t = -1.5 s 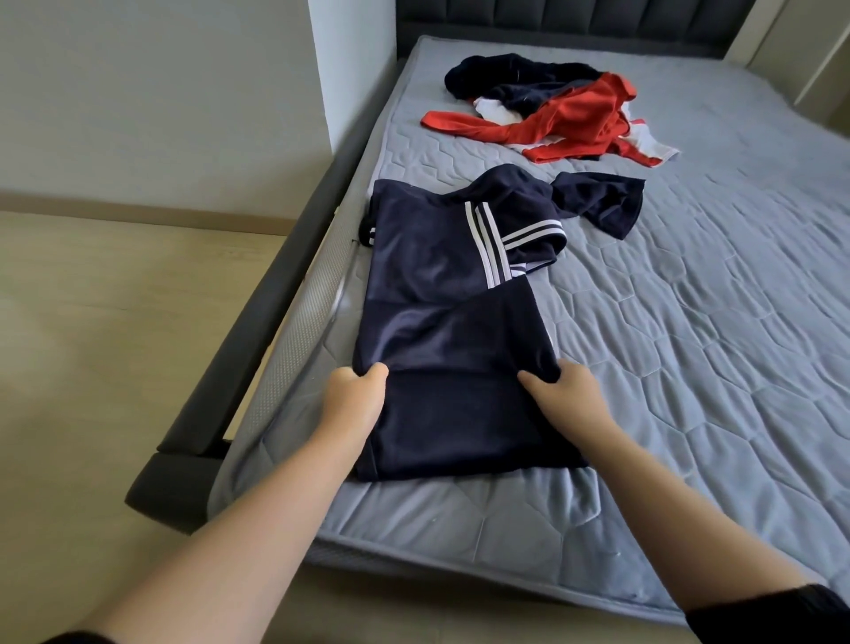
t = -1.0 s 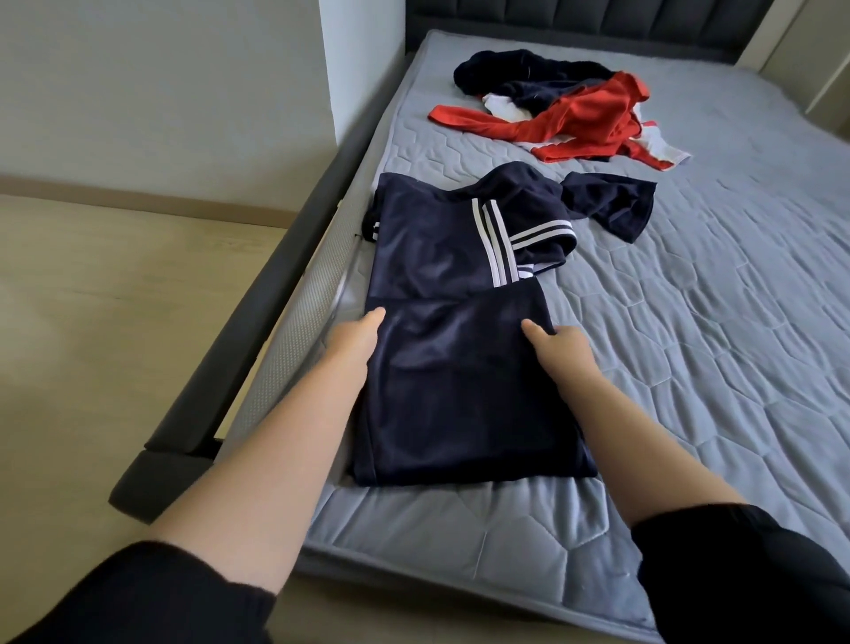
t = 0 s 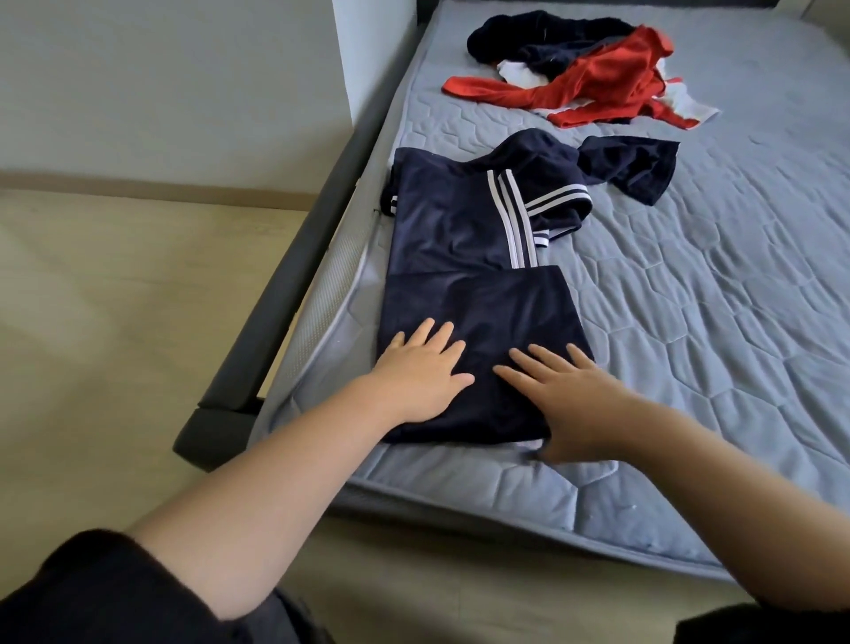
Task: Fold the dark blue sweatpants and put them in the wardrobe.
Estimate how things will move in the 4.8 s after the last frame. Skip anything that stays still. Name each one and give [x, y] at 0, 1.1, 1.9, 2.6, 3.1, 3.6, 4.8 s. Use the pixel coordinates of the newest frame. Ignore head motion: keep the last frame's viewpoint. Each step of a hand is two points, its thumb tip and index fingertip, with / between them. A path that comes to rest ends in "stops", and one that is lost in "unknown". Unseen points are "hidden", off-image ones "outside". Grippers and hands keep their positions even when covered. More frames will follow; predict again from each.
dark blue sweatpants with white stripes: [471, 319] [490, 339] [502, 318] [495, 322] [508, 332] [502, 282] hidden
left hand: [470, 372]/[461, 331] [431, 354]/[450, 342] [407, 338]/[434, 319] [444, 318]/[407, 309] [461, 328]/[465, 335] [459, 263]/[476, 263] unknown
right hand: [519, 450]/[493, 354] [584, 321]/[548, 314] [582, 312]/[574, 301] [548, 320]/[559, 340] [569, 342]/[554, 349] [549, 276]/[532, 280] unknown

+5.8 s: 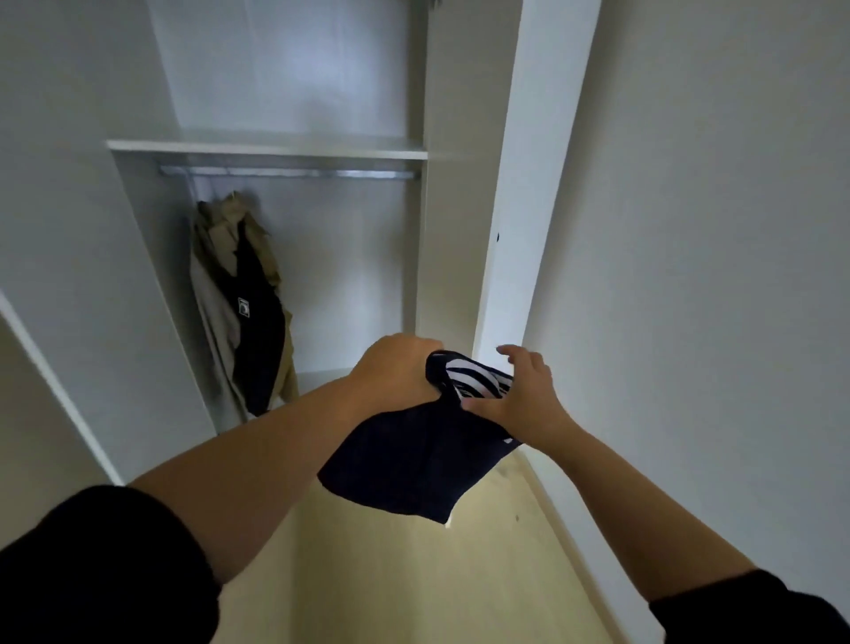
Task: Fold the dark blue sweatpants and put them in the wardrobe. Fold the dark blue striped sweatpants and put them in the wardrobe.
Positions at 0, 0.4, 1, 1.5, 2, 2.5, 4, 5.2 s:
dark blue sweatpants with white stripes: [425, 445] [356, 308] [326, 198] [246, 92] [218, 76] [230, 123] [198, 113] [152, 111]
left hand: [435, 383]/[431, 381] [360, 267]/[357, 261] [285, 158]/[289, 150] [203, 30]/[208, 25] [173, 28]/[172, 16] [198, 123]/[204, 119] [202, 134]/[192, 114] [397, 248]/[411, 205]
right hand: [459, 403]/[492, 353] [392, 298]/[389, 289] [309, 155]/[307, 154] [258, 53]/[253, 42] [231, 41]/[230, 33] [248, 134]/[248, 124] [227, 134]/[230, 122] [464, 266]/[498, 244]

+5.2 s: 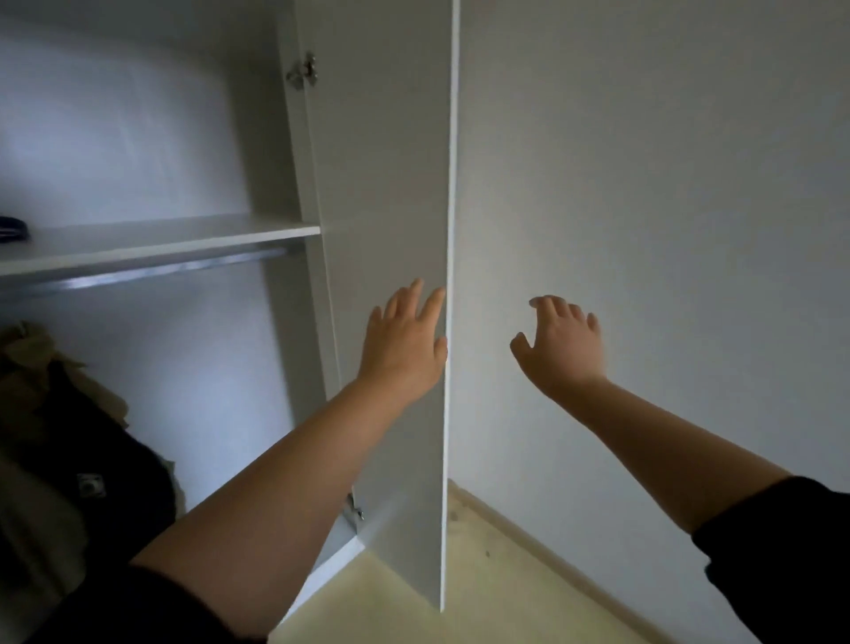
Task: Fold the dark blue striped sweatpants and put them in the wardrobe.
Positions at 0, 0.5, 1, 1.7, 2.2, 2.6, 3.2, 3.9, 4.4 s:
left hand: [441, 333]/[436, 284] outside unknown
right hand: [518, 331]/[534, 301] outside unknown

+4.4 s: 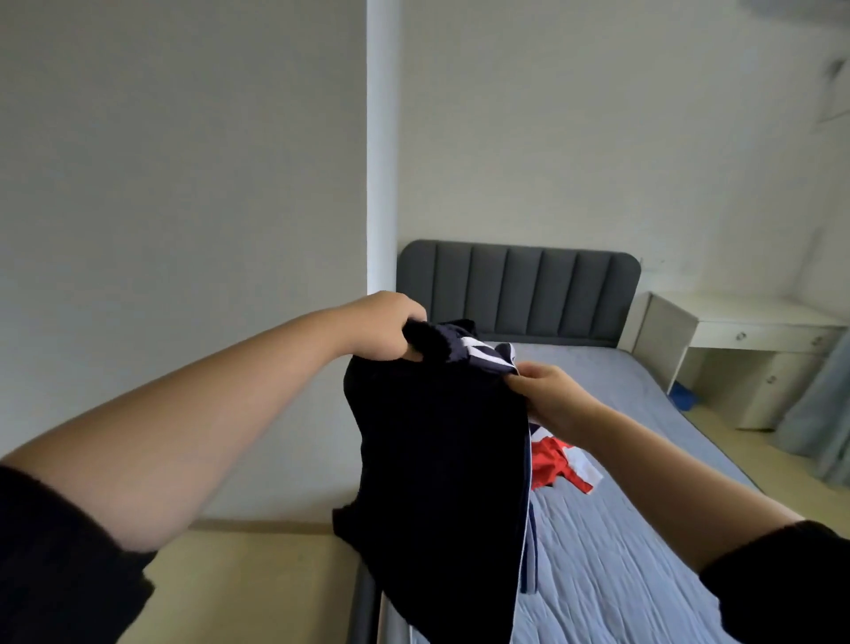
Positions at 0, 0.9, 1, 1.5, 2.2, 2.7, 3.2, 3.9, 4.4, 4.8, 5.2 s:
dark blue striped sweatpants with elastic waistband: [441, 478] [467, 463] [467, 457] [478, 445] [487, 415] [478, 456] [515, 477] [484, 479] [484, 484] [479, 492] [490, 490]
left hand: [418, 353]/[411, 344] [483, 288]/[480, 330] [498, 288]/[502, 326] [504, 278]/[505, 287] [425, 268]/[434, 267] [453, 307]/[450, 318] [512, 377]/[505, 387] [447, 324]/[459, 339] [428, 351]/[440, 353] [463, 314]/[474, 350] [445, 355]/[452, 348]
right hand: [502, 384]/[490, 387] [499, 335]/[504, 333] [484, 330]/[489, 323] [528, 301]/[522, 306] [638, 277]/[624, 275] [598, 292]/[599, 283] [595, 294]/[589, 306] [612, 327]/[595, 328] [632, 339]/[632, 336] [620, 377]/[587, 367] [656, 389]/[639, 372]

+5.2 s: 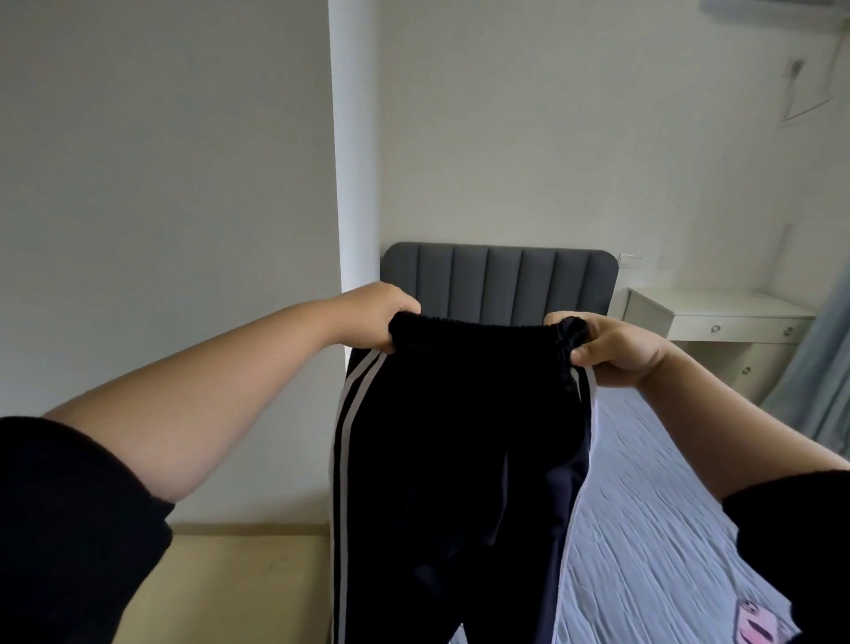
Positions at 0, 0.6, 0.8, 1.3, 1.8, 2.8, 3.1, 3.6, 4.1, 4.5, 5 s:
dark blue striped sweatpants with elastic waistband: [458, 478] [447, 468] [454, 467] [460, 487] [452, 468] [478, 453] [503, 445] [512, 314] [503, 404] [471, 554] [467, 621]
left hand: [390, 341]/[393, 333] [431, 310]/[456, 322] [459, 358]/[457, 355] [463, 357]/[444, 343] [470, 315]/[461, 305] [466, 341]/[464, 353] [492, 349]/[485, 346] [492, 200]/[494, 202] [485, 397]/[482, 390] [470, 604]/[466, 593] [460, 631]/[458, 632]
right hand: [563, 360]/[552, 347] [490, 353]/[480, 344] [491, 340]/[484, 332] [497, 344]/[495, 346] [509, 294]/[508, 302] [527, 341]/[514, 350] [536, 347]/[546, 356] [544, 213]/[542, 204] [529, 403]/[525, 393] [520, 603]/[511, 590] outside

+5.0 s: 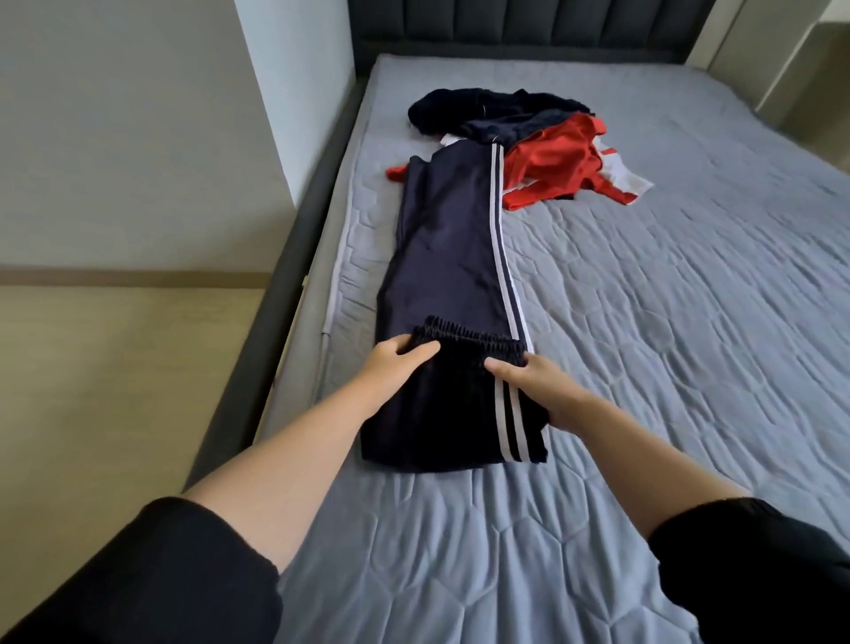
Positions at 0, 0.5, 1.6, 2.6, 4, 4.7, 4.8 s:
dark blue striped sweatpants with elastic waistband: [452, 325] [454, 362] [470, 410] [468, 411] [508, 477] [482, 449] [486, 445]
left hand: [438, 338]/[434, 341] [426, 391]/[431, 393] [431, 461]/[434, 447] [447, 489]/[449, 445] [435, 519]/[446, 480] [417, 433]/[420, 439] [424, 439]/[424, 442]
right hand: [480, 362]/[480, 364] [500, 457]/[500, 437] [526, 457]/[511, 456] [515, 488]/[519, 443] [618, 497]/[583, 469] [576, 539]/[528, 482] [556, 528]/[533, 481]

